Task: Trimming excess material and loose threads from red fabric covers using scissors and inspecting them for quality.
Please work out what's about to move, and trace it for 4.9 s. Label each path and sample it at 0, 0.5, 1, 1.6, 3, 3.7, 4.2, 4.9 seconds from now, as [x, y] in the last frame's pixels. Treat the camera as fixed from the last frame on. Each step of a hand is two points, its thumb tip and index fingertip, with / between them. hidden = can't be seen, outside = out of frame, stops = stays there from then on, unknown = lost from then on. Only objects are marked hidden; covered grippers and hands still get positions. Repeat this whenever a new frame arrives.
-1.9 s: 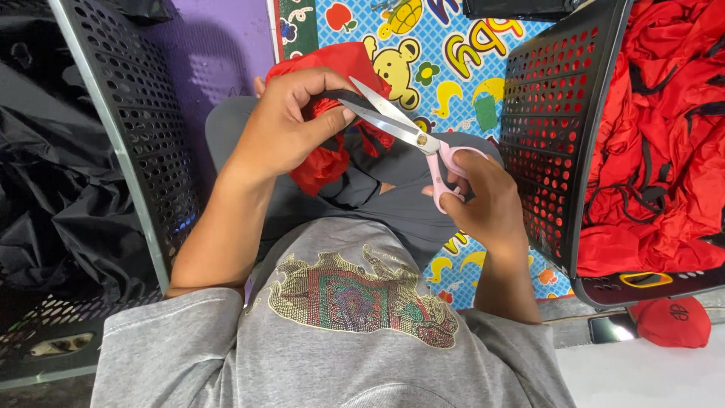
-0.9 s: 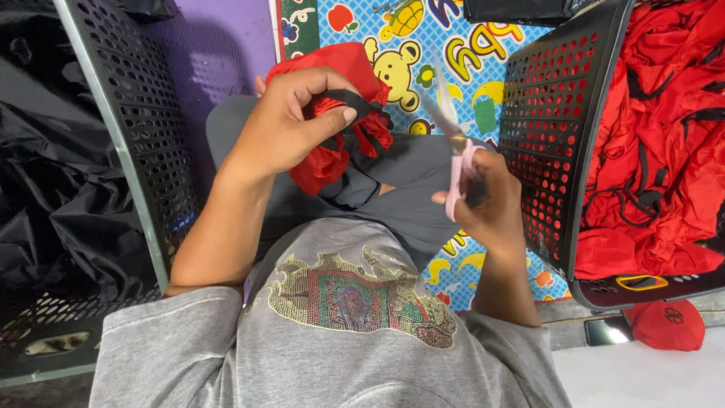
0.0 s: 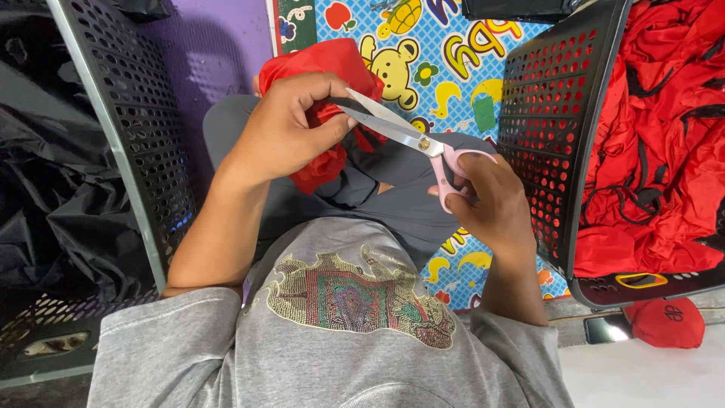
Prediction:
pink-handled scissors: [425, 144] [435, 142] [441, 136] [450, 138] [410, 156] [407, 151] [415, 155] [406, 158]
red fabric cover with black trim: [327, 112] [329, 114] [346, 117] [355, 108] [370, 128] [369, 136] [368, 146] [364, 155]
left hand: [347, 127]/[356, 108] [344, 125]/[355, 108] [346, 116]/[352, 103] [336, 95]/[330, 91] [346, 111]/[345, 103] [348, 118]/[350, 107] [344, 117]/[351, 107] [341, 127]/[351, 113]
right hand: [439, 196]/[453, 171] [455, 186]/[457, 173] [417, 197]/[422, 161] [414, 189]/[424, 161] [408, 207]/[426, 186] [420, 195]/[425, 181] [408, 208]/[431, 183] [414, 199]/[424, 182]

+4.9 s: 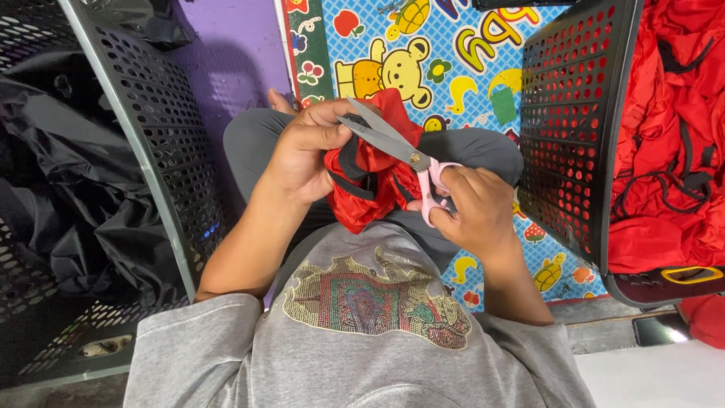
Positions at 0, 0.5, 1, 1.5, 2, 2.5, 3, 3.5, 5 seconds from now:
pink-handled scissors: [416, 159] [452, 146] [427, 158] [425, 158] [439, 152] [433, 152] [450, 140] [439, 148] [444, 137]
red fabric cover with black trim: [372, 159] [370, 156] [370, 166] [366, 169] [365, 169] [364, 161] [355, 131] [353, 129] [357, 118]
left hand: [346, 133]/[356, 118] [341, 119]/[356, 114] [345, 126]/[362, 119] [347, 130]/[366, 122] [343, 131]/[364, 127] [348, 132]/[365, 133] [361, 127]/[369, 112] [342, 113]/[360, 88] [342, 120]/[355, 87]
right hand: [426, 200]/[435, 182] [432, 189]/[465, 169] [443, 189]/[453, 168] [439, 187]/[451, 169] [447, 177]/[459, 170] [444, 182]/[456, 177] [423, 187]/[455, 167] [421, 200]/[451, 178] [466, 169]/[481, 153]

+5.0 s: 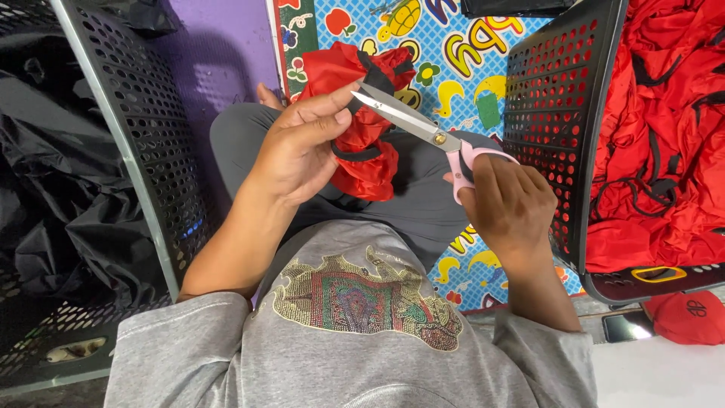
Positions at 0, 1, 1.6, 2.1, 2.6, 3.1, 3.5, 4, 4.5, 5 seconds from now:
pink-handled scissors: [439, 139] [437, 140] [452, 137] [424, 149] [417, 144] [432, 140] [420, 145] stops
red fabric cover with black trim: [356, 118] [354, 105] [345, 93] [347, 93] [325, 80] [325, 88] [321, 81] [320, 82] [345, 98] [315, 76]
left hand: [340, 119]/[354, 86] [351, 122]/[359, 85] [351, 118]/[358, 81] [353, 105]/[351, 82] [355, 111]/[351, 84] stops
right hand: [460, 171]/[476, 157] [446, 184]/[465, 170] [442, 181]/[468, 176] [431, 190]/[441, 180] [430, 183]/[444, 167] [428, 172]/[451, 174] [428, 183]/[442, 172] [432, 178]/[441, 171] [423, 179]/[449, 174] [431, 186]/[445, 176]

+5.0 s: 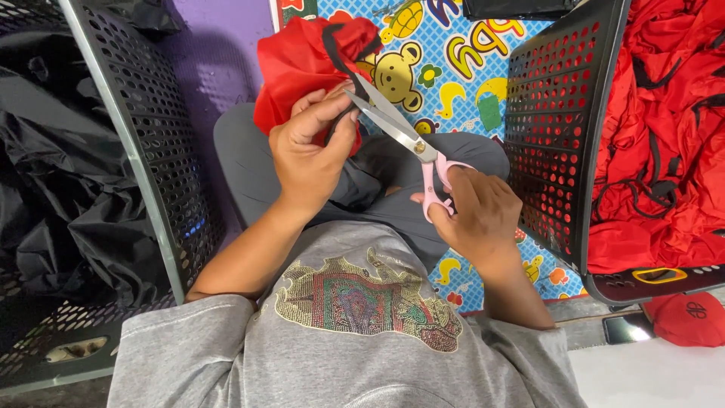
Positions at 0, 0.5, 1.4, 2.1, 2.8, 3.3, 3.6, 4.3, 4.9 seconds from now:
pink-handled scissors: [420, 147] [430, 148] [425, 145] [465, 124] [455, 92] [432, 80] [446, 141] [413, 164] [415, 159]
red fabric cover with black trim: [317, 78] [315, 79] [340, 106] [350, 112] [369, 125] [365, 137] [367, 123] [322, 87] [324, 94]
left hand: [360, 112]/[353, 93] [355, 109]/[354, 93] [352, 119]/[351, 92] [343, 112]/[347, 90] [359, 144]/[366, 129] [362, 139]/[368, 130] [353, 128]/[351, 121] [346, 115]/[348, 104] [348, 117]/[346, 113]
right hand: [432, 188]/[445, 178] [430, 184]/[450, 196] [446, 175]/[457, 165] [428, 166]/[455, 161] [406, 147]/[430, 102] [397, 135]/[421, 105] [412, 206]/[450, 161] [416, 212]/[438, 191] [423, 197]/[440, 191]

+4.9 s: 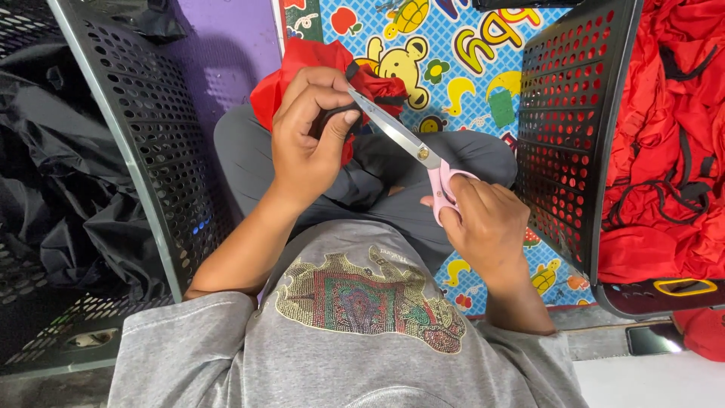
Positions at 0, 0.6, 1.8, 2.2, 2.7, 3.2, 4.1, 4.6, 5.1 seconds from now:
pink-handled scissors: [424, 154] [417, 160] [418, 159] [425, 159] [436, 159] [437, 149] [427, 163] [435, 163] [412, 164]
red fabric cover with black trim: [330, 91] [346, 101] [344, 102] [338, 94] [348, 104] [362, 131] [356, 123] [353, 116] [333, 99]
left hand: [354, 113]/[352, 109] [355, 112]/[357, 95] [355, 115]/[355, 100] [357, 116]/[358, 98] [350, 109]/[353, 92] [341, 107]/[344, 100] [327, 106]/[321, 94] [343, 108]/[326, 97] [347, 114]/[333, 106]
right hand: [432, 193]/[450, 187] [418, 205]/[440, 190] [421, 202]/[443, 191] [428, 204]/[449, 191] [428, 209]/[453, 199] [418, 206]/[435, 191] [425, 221]/[441, 199] [427, 218]/[442, 203] [407, 211]/[431, 199]

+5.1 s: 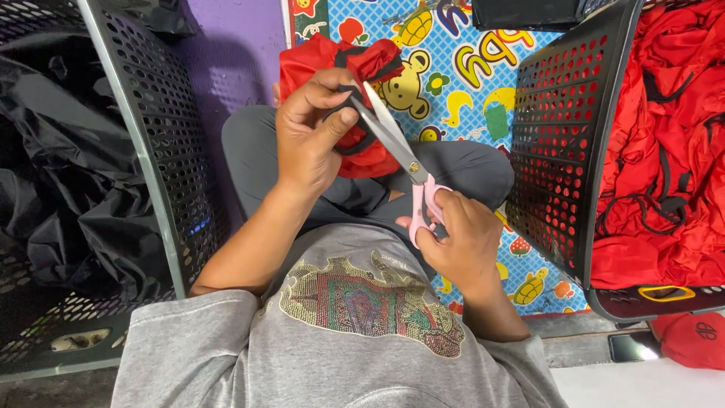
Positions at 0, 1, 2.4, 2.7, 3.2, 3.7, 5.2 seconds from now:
pink-handled scissors: [415, 169] [416, 160] [444, 151] [423, 158] [417, 160] [430, 152] [419, 71]
red fabric cover with black trim: [343, 102] [342, 100] [348, 109] [346, 110] [342, 109] [341, 108] [328, 93]
left hand: [356, 118]/[343, 109] [352, 117]/[349, 108] [348, 113]/[349, 103] [346, 112]/[348, 103] [348, 116]/[346, 106] [348, 114]/[348, 106] [313, 124]/[302, 104]
right hand: [408, 215]/[432, 204] [417, 207]/[439, 193] [444, 196]/[459, 195] [421, 204]/[445, 198] [420, 201]/[443, 198] [427, 197]/[447, 193] [417, 103]/[434, 90]

